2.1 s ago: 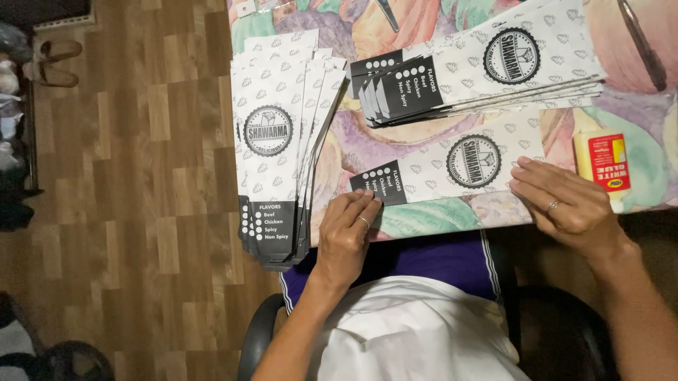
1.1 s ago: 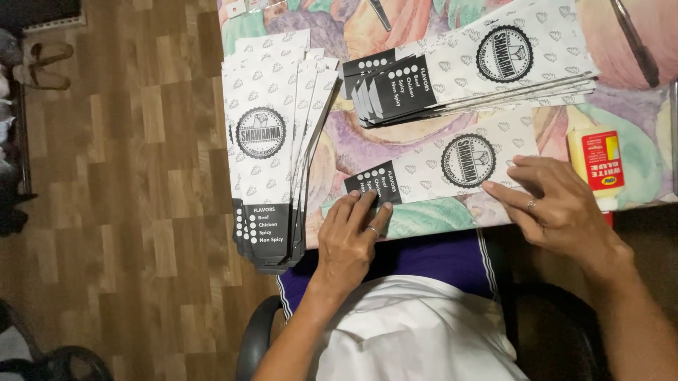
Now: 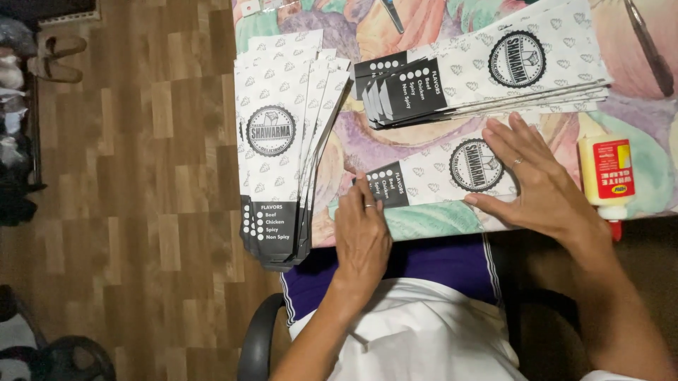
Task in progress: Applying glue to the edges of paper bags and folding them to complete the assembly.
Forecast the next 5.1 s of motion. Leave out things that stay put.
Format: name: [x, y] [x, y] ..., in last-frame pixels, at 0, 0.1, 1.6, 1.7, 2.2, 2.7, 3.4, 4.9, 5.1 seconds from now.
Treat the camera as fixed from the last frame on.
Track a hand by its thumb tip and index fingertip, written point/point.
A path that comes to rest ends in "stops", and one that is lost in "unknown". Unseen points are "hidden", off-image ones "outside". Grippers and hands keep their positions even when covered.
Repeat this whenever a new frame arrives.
printed shawarma paper bag: [452, 169] [454, 169] [412, 224] [412, 223] [457, 175] [459, 176] [456, 179] [273, 149] [284, 152]
printed shawarma paper bag: [492, 67] [492, 67] [492, 67] [492, 67] [492, 67] [492, 67] [492, 67] [454, 170] [454, 171]
left hand: [376, 200]/[360, 174] [355, 218]/[351, 180] [442, 213]/[436, 208] [444, 212]/[438, 209] [406, 200]/[409, 173] [426, 217]/[434, 181] [450, 242]/[436, 188] [326, 190]/[284, 130] [335, 194]/[304, 142]
right hand: [471, 201]/[485, 130] [474, 204]/[495, 123] [439, 178]/[442, 161] [434, 178]/[441, 161] [517, 143]/[534, 124] [488, 246]/[529, 200] [515, 152]/[546, 125] [483, 204]/[487, 183] [483, 194]/[484, 179]

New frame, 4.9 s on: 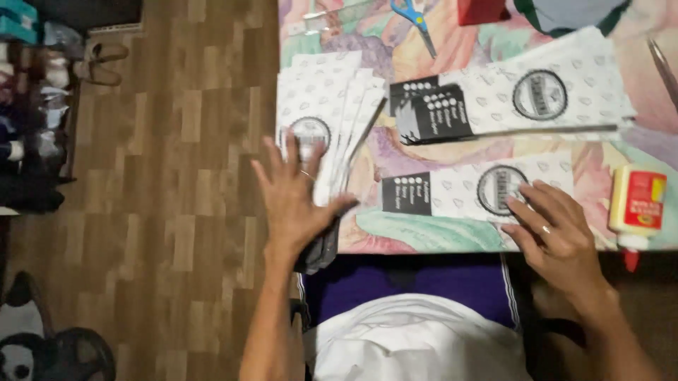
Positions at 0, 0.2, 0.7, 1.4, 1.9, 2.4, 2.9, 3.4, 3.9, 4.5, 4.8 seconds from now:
white glue bottle with red nozzle: [639, 206] [639, 206] [639, 206] [639, 206] [625, 208] outside [643, 231] [632, 230] [485, 216] [657, 197] [653, 199]
printed shawarma paper bag: [308, 157] [318, 161] [330, 150] stops
printed shawarma paper bag: [479, 188] [477, 189] [477, 189] [480, 190] [485, 189] [491, 188] [492, 191] [493, 191] [494, 181] [492, 188] [489, 189]
left hand: [355, 199]/[321, 140] [363, 203]/[338, 152] [371, 177]/[350, 135] [443, 223]/[461, 205] [446, 212]/[451, 199] [444, 195]/[440, 196] [441, 185]/[431, 183] [440, 182]/[427, 184] [438, 173]/[431, 178] [447, 223]/[447, 200] [450, 243]/[458, 209]
right hand: [507, 222]/[512, 202] [506, 213]/[508, 199] [508, 211]/[507, 198] [515, 214]/[519, 198] [617, 210]/[632, 200] outside [628, 230]/[677, 233] [621, 229]/[664, 233] [475, 227]/[502, 216] outside/[675, 195] [661, 202]/outside

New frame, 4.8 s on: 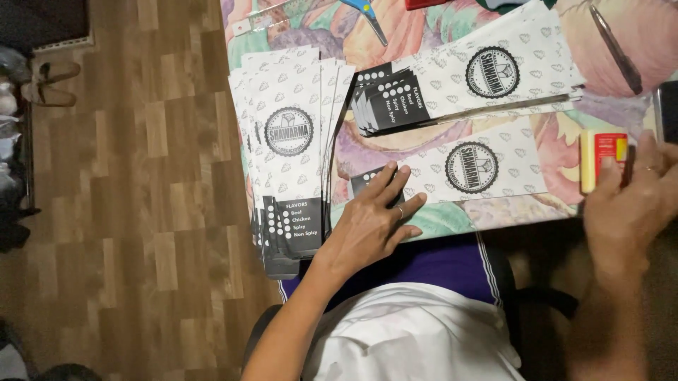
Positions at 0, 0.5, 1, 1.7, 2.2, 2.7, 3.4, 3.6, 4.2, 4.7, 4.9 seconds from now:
white glue bottle with red nozzle: [605, 164] [603, 168] [603, 168] [603, 168] [603, 168] [673, 185] [644, 197] [636, 196] [470, 198] [537, 179] [611, 164]
printed shawarma paper bag: [450, 171] [448, 172] [446, 222] [283, 150] stops
printed shawarma paper bag: [470, 81] [470, 81] [470, 81] [466, 176] [463, 175] [465, 171] [470, 170] [469, 167] [464, 155] [466, 160] [468, 172]
left hand: [418, 230]/[422, 195] [416, 236]/[423, 194] [376, 253]/[389, 236] [276, 188]/[264, 179] [417, 207]/[421, 194] [414, 210]/[418, 198] [407, 172]/[398, 178] [403, 168]/[399, 175] [396, 158]/[396, 168] [412, 175]/[400, 180] [424, 221]/[425, 191]
right hand: [613, 166]/[648, 134] [496, 226]/[545, 175] [501, 118]/[504, 91] [483, 193]/[477, 189] [600, 178]/[651, 157] [676, 184]/outside [633, 199]/[674, 192] [622, 198]/[673, 191] [465, 205]/[487, 197] [542, 188]/[569, 155] [626, 156]/[649, 143]

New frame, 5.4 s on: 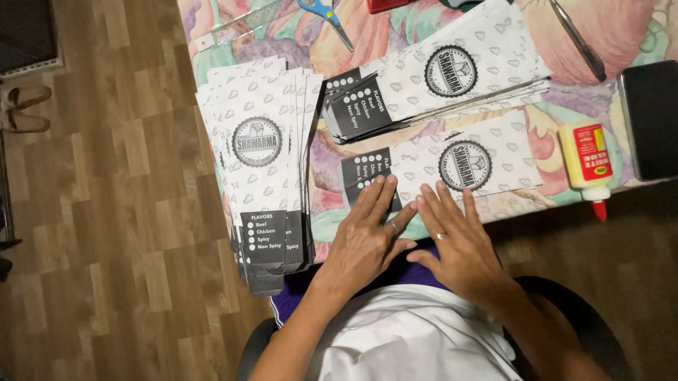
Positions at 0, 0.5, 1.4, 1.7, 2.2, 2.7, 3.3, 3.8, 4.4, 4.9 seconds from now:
white glue bottle with red nozzle: [588, 159] [588, 159] [588, 159] [588, 159] [588, 159] [638, 169] [588, 190] [587, 190] [422, 214] [481, 228]
printed shawarma paper bag: [444, 173] [439, 181] [272, 153] stops
printed shawarma paper bag: [433, 145] [433, 145] [433, 184] [436, 181] [441, 179] [441, 178] [447, 179] [446, 174] [447, 166] [441, 178]
left hand: [417, 241]/[415, 201] [409, 231]/[410, 222] [263, 208]/[258, 202] [386, 212]/[379, 197] [407, 215]/[405, 200] [401, 213]/[404, 205] [393, 186]/[386, 187] [389, 180]/[384, 184] [391, 176]/[385, 181] [404, 217]/[402, 208]
right hand: [404, 256]/[417, 200] [520, 195]/[555, 163] [452, 216]/[446, 185] [452, 213]/[449, 184] [557, 178]/[613, 135] [647, 167]/[626, 195] [574, 193]/[612, 183] [579, 193]/[618, 188] [408, 224]/[427, 202] [492, 229]/[469, 184]

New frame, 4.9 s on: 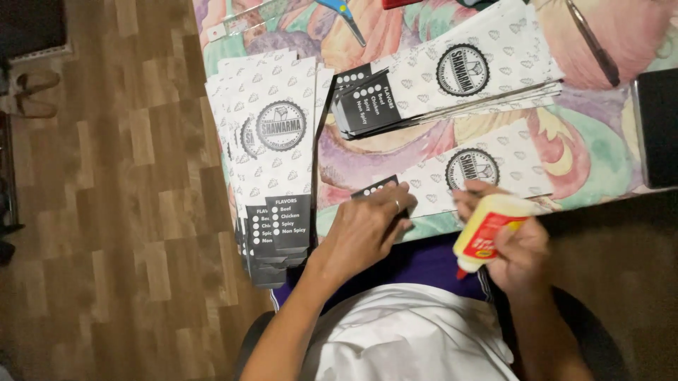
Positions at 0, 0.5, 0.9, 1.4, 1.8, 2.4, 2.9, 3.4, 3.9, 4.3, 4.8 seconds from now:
white glue bottle with red nozzle: [490, 232] [602, 216] [556, 223] [561, 219] [561, 234] [652, 202] [634, 191] [636, 181] [650, 172] outside [629, 203]
printed shawarma paper bag: [450, 180] [454, 180] [454, 180] [458, 177] [455, 186] [423, 171] [275, 159] stops
printed shawarma paper bag: [442, 79] [442, 79] [442, 79] [442, 79] [442, 79] [442, 79] [442, 79] [444, 79] [467, 144] [460, 174] [463, 172]
left hand: [410, 217]/[408, 209] [421, 238]/[425, 208] [418, 238]/[424, 207] [406, 239]/[379, 218] [468, 234]/[455, 196] [386, 191]/[386, 181] [277, 155]/[266, 142] [413, 121]/[414, 110] [445, 171]/[428, 172] [426, 196]/[424, 199] [414, 175]/[411, 185]
right hand: [499, 233]/[477, 187] [609, 219]/[595, 179] [541, 204]/[522, 184] [565, 207]/[539, 174] [567, 218]/[540, 189] [652, 170]/[645, 147] [668, 183]/[619, 172] [652, 173]/[617, 161] [668, 165]/[628, 153] [673, 179]/outside [620, 203]/[659, 198]

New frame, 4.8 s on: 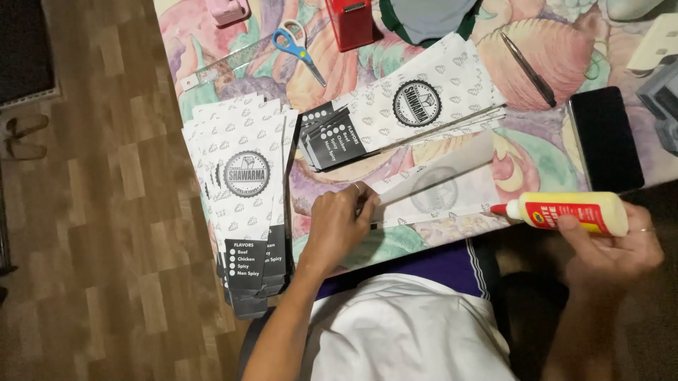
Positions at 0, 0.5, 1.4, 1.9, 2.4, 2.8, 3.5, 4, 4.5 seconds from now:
white glue bottle with red nozzle: [569, 213] [559, 210] [383, 227] [470, 241] [515, 243] [559, 192] [540, 175] [540, 175] [600, 188]
printed shawarma paper bag: [417, 194] [413, 189] [415, 181] [412, 198] [412, 198] [410, 223] [250, 198] stops
printed shawarma paper bag: [398, 113] [398, 113] [398, 113] [398, 113] [398, 113] [398, 113] [401, 124] [401, 196] [404, 194]
left hand: [374, 199]/[373, 208] [369, 190]/[364, 202] [370, 190]/[372, 194] [390, 242]/[390, 220] [397, 255]/[393, 222] [387, 263]/[389, 257] [227, 232]/[209, 229] [389, 225]/[383, 206] [375, 229]/[378, 212]
right hand: [567, 211]/[601, 204] [555, 210]/[588, 207] [376, 236]/[392, 216] [487, 240]/[457, 202] [527, 236]/[513, 205] [550, 176]/[557, 166] [429, 144]/[415, 137] [483, 192]/[481, 182] [558, 241]/[579, 201]

